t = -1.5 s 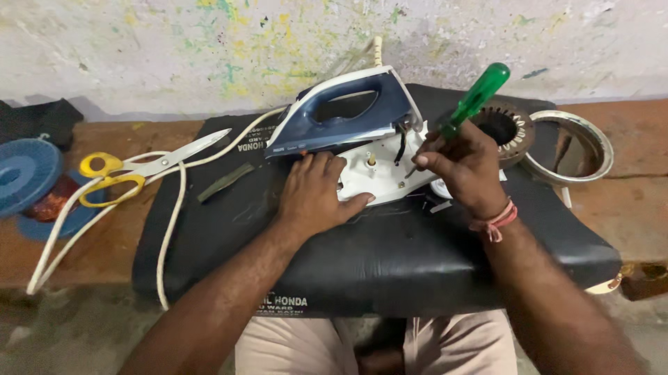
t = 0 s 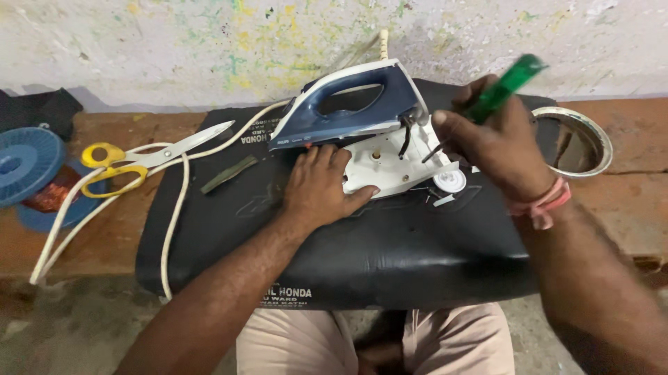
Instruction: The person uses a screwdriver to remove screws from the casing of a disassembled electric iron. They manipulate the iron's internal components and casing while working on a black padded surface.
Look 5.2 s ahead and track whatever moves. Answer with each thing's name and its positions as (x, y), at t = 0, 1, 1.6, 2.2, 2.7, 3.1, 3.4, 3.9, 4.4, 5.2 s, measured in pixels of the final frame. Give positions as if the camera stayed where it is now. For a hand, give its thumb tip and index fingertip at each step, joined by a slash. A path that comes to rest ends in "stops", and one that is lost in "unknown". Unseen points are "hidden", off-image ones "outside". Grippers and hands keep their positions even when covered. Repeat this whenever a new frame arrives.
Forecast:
green-handled screwdriver: (482, 108) (452, 113) (441, 118) (440, 114) (439, 116) (442, 118) (430, 121) stops
right hand: (441, 121)/(462, 106) (443, 120)/(466, 61) (436, 119)/(440, 72) (423, 116)/(436, 68) (423, 114)/(435, 68) (430, 124)/(444, 82) (422, 117)/(405, 74) (411, 114)/(417, 61) (419, 123)/(426, 74) (413, 113)/(414, 60)

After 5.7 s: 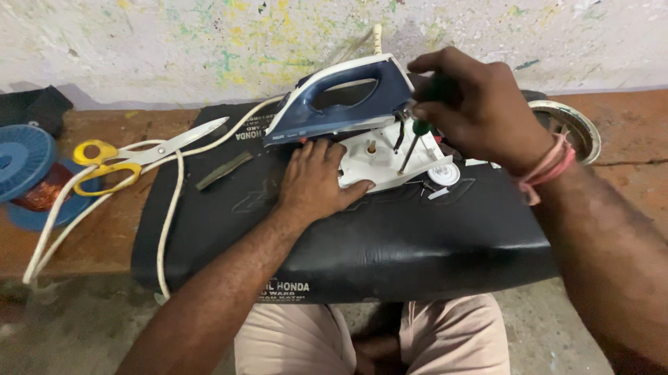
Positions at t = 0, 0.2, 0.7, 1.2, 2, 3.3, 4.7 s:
green-handled screwdriver: (428, 112) (432, 112) (435, 111) (434, 112) (431, 112) (442, 113) (430, 114)
right hand: (411, 110)/(414, 69) (412, 113)/(423, 73) (417, 107)/(429, 74) (414, 111)/(423, 74) (418, 109)/(421, 62) (424, 113)/(442, 75) (419, 119)/(417, 59)

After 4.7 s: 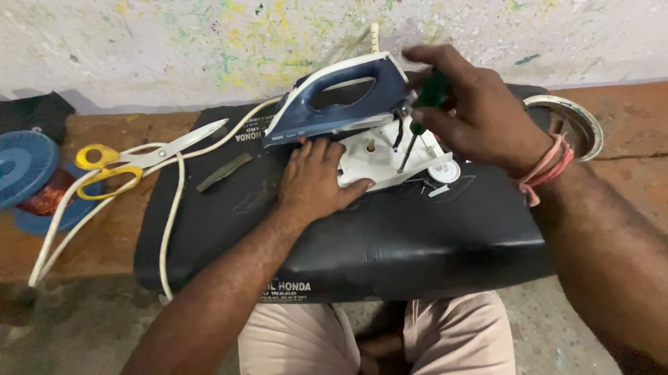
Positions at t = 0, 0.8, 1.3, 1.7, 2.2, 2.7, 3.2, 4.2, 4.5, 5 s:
green-handled screwdriver: (425, 109) (421, 111) (493, 104) (498, 157) (470, 160) (461, 158) stops
left hand: (368, 185)/(340, 150) (366, 186)/(339, 150) (366, 186)/(338, 150) (370, 172)/(348, 148) (424, 199)/(427, 189) (435, 193)/(428, 194) (445, 189)/(440, 192) (288, 165)/(289, 158) (288, 168)/(290, 161) (294, 171)/(293, 166)
right hand: (414, 114)/(409, 53) (419, 104)/(404, 64) (493, 84)/(526, 68) (496, 163)/(518, 163) (474, 168)/(490, 161) (468, 168)/(483, 161) (469, 169)/(481, 161) (468, 171)/(479, 166) stops

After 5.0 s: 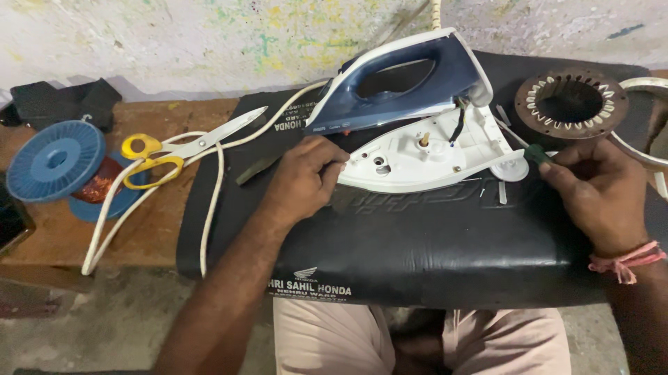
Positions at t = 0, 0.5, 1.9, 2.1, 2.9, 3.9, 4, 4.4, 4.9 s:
green-handled screwdriver: (535, 155) (533, 155) (534, 156) (533, 155) (560, 149) (320, 79) (324, 72) (333, 72) (331, 87)
small metal screw: hidden hidden hidden hidden hidden (335, 163) (338, 163) (342, 151) (337, 150)
left hand: (342, 164)/(341, 159) (346, 170)/(339, 164) (347, 169)/(333, 168) (344, 167)/(337, 165) (341, 169)/(340, 166) (334, 143)/(338, 131) (337, 145)/(339, 133) (343, 149)/(342, 145) (345, 153)/(339, 149)
right hand: (546, 168)/(559, 166) (545, 168)/(558, 169) (546, 168)/(558, 168) (546, 169)/(558, 168) (580, 163)/(592, 170) (316, 90)/(298, 16) (319, 80)/(297, 3) (329, 84)/(327, 17) (334, 104)/(327, 34)

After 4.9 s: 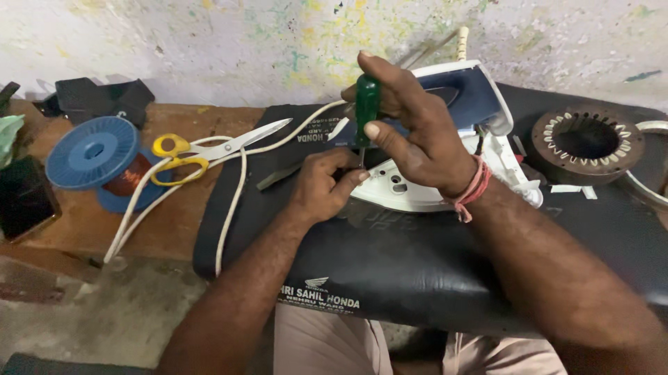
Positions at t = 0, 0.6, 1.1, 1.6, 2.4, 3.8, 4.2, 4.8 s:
right hand: (367, 128)/(370, 65) (361, 139)/(353, 70) (342, 138)/(346, 66) (336, 138)/(347, 62) (344, 139)/(348, 77) (348, 139)/(356, 66) (345, 154)/(354, 67) (344, 162)/(346, 84)

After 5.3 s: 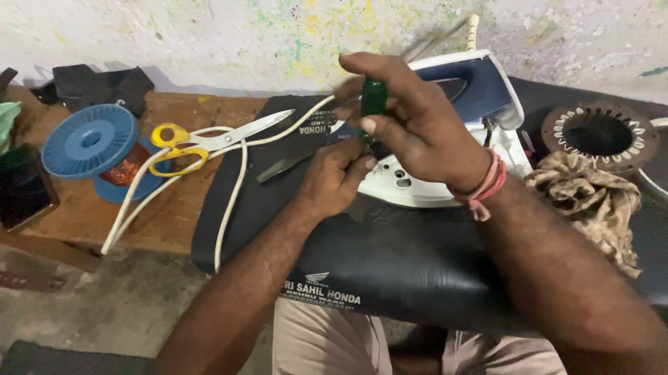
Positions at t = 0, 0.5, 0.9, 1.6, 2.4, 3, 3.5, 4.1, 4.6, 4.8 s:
right hand: (347, 157)/(345, 75) (347, 155)/(353, 77) (343, 149)/(353, 70) (346, 140)/(360, 69) (354, 156)/(357, 78) (343, 152)/(340, 77) (347, 116)/(340, 54) (354, 118)/(345, 60) (360, 122)/(344, 59) (347, 123)/(352, 59)

